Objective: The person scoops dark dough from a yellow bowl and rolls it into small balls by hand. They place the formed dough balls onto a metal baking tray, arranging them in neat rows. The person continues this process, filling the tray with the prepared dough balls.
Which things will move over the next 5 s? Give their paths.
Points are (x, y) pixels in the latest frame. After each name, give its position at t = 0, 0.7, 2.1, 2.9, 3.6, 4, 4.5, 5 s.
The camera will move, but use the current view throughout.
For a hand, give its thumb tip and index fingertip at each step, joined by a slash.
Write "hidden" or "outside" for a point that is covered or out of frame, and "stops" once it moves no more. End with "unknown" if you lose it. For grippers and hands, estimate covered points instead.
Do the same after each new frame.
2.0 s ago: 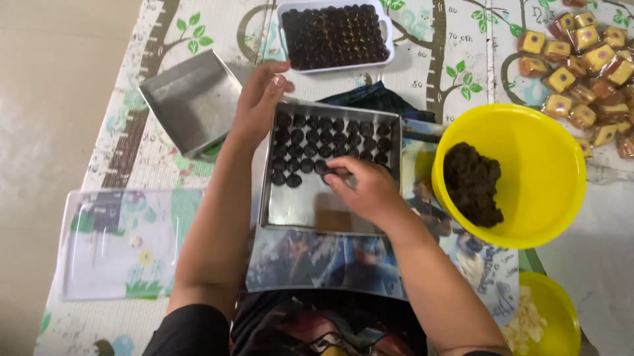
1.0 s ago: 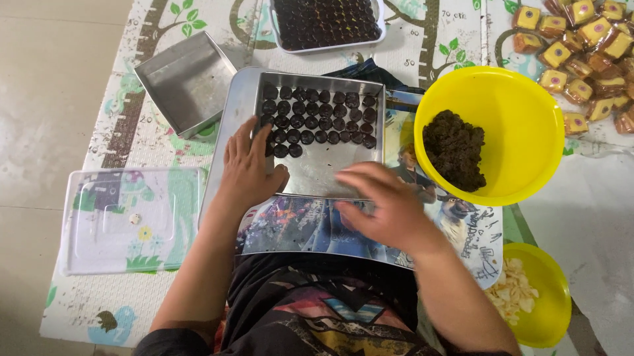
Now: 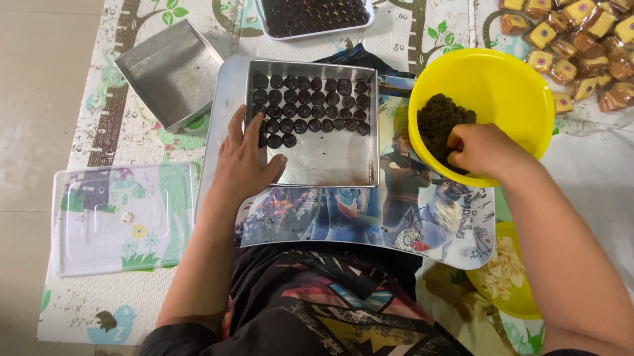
square metal baking tray with rows of dough: (312, 125) (314, 128) (318, 138) stops
left hand: (282, 158)/(260, 114) (285, 176)/(266, 125) (286, 177)/(246, 117) (292, 133)/(353, 112) (289, 115)/(338, 103) (269, 202)/(293, 110) (306, 120)/(374, 142) (306, 137)/(303, 144)
right hand: (452, 158)/(450, 149) (458, 162)/(457, 156) (578, 155)/(558, 151) (282, 217)/(294, 119) (277, 203)/(300, 108) (267, 212)/(277, 114) (285, 172)/(314, 70) (268, 176)/(284, 83)

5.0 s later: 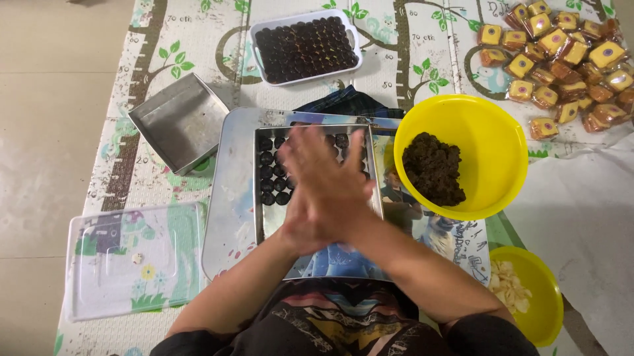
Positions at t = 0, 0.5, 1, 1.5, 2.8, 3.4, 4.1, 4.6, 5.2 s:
left hand: (306, 183)/(304, 191) (305, 187)/(333, 173) (317, 187)/(320, 179) (321, 192)/(322, 184) (317, 185)/(318, 172) (319, 190)/(318, 173) (314, 188)/(317, 177) (313, 189)/(316, 179) (317, 192)/(316, 179)
right hand: (273, 224)/(284, 144) (302, 195)/(300, 155) (316, 188)/(314, 171) (314, 193)/(309, 175) (325, 187)/(320, 179) (326, 187)/(321, 179) (327, 184)/(323, 178) (329, 185)/(325, 178) (332, 180)/(326, 174)

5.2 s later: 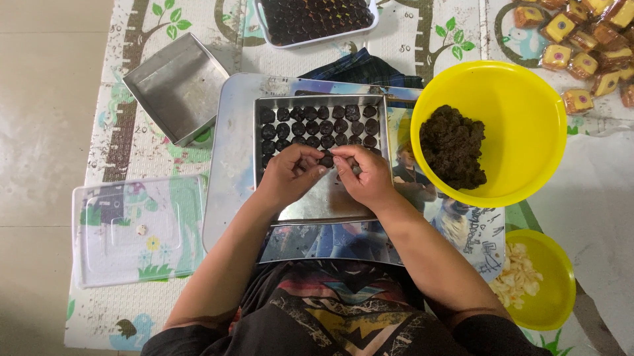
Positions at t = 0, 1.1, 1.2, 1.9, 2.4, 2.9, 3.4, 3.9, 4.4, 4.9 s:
dark dough disc: (327, 160) (326, 162) (326, 163) (326, 170) (328, 171) stops
left hand: (322, 169)/(321, 155) (316, 163)/(320, 155) (318, 163)/(320, 156) (323, 169)/(322, 170) (326, 174)/(324, 178) (328, 177)/(329, 171) (325, 172)/(326, 173) (324, 171)/(322, 180) stops
right hand: (339, 157)/(332, 150) (327, 168)/(327, 155) (325, 171)/(326, 157) (320, 180)/(316, 161) (320, 177)/(316, 164) (322, 178)/(325, 163) (317, 182)/(317, 159) (317, 180)/(312, 164) stops

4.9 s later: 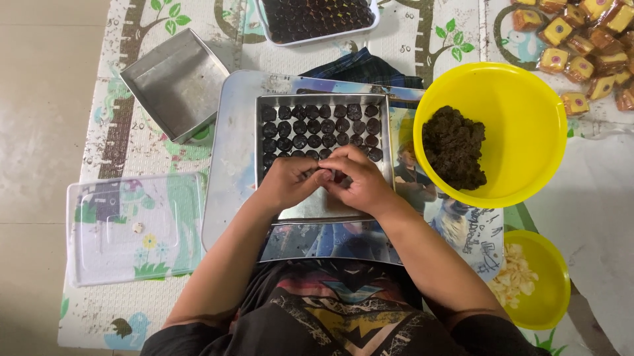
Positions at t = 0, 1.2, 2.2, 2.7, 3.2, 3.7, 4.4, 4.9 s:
dark dough disc: (331, 174) (323, 165) (318, 164) (316, 158) (324, 165) (316, 178) (316, 171) (317, 173)
left hand: (325, 173)/(321, 179) (329, 175)/(323, 168) (323, 168)/(322, 169) (317, 159)/(321, 159) (311, 152)/(317, 140) (271, 143)/(288, 128) (264, 142)/(290, 129) (220, 144)/(265, 124)
right hand: (317, 179)/(316, 163) (326, 174)/(321, 146) (322, 180)/(321, 146) (321, 183)/(321, 146) (329, 170)/(331, 164) (320, 193)/(316, 174) (320, 179)/(318, 169) (359, 184)/(357, 171)

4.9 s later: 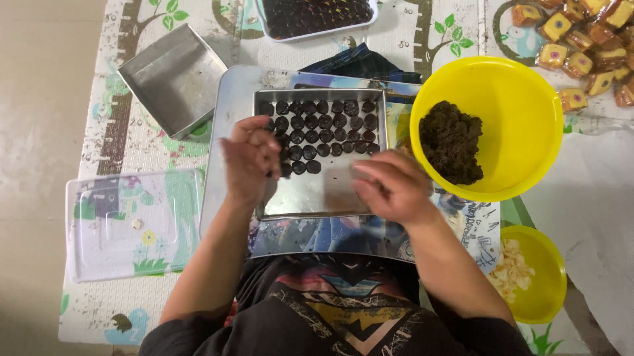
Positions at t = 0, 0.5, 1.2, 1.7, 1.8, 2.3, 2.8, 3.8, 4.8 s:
small dark dough ball: hidden hidden hidden hidden (456, 131) (520, 96) hidden hidden (297, 181)
left hand: (218, 140)/(263, 120) (200, 163)/(256, 143) (176, 176)/(244, 151) (190, 170)/(254, 153) (201, 168)/(261, 161) (246, 162)/(297, 164) (300, 184)/(360, 181) (295, 213)/(330, 145) (292, 180)/(301, 170)
right hand: (356, 180)/(353, 167) (460, 144)/(450, 127) (427, 136)/(431, 126) (445, 145)/(442, 135) (448, 139)/(441, 129) (516, 101)/(507, 95) (305, 256)/(315, 223) (296, 248)/(308, 154) (437, 101)/(461, 105)

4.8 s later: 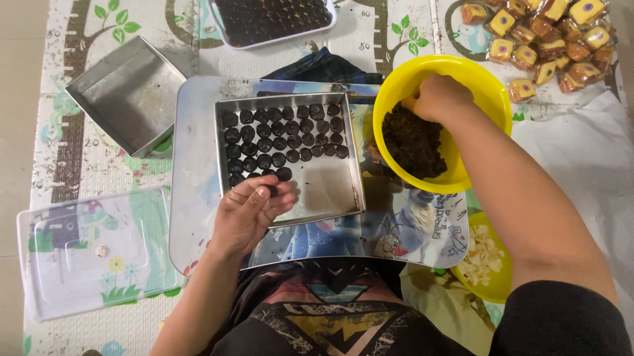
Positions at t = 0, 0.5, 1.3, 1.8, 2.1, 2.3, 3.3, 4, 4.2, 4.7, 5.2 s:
small dark dough ball: (270, 191) (260, 182) (258, 184) (259, 184) (260, 184) (259, 186) stops
left hand: (265, 190)/(274, 179) (251, 179)/(266, 170) (248, 180)/(265, 172) stops
right hand: (402, 100)/(424, 102) (429, 89)/(428, 102) (417, 101)/(425, 99) (441, 90)/(436, 98) (447, 93)/(443, 99) (437, 92)/(428, 103) (425, 109)/(437, 116) (407, 105)/(414, 106) (412, 105)/(415, 105) (427, 126)/(425, 123) (413, 124)/(415, 115)

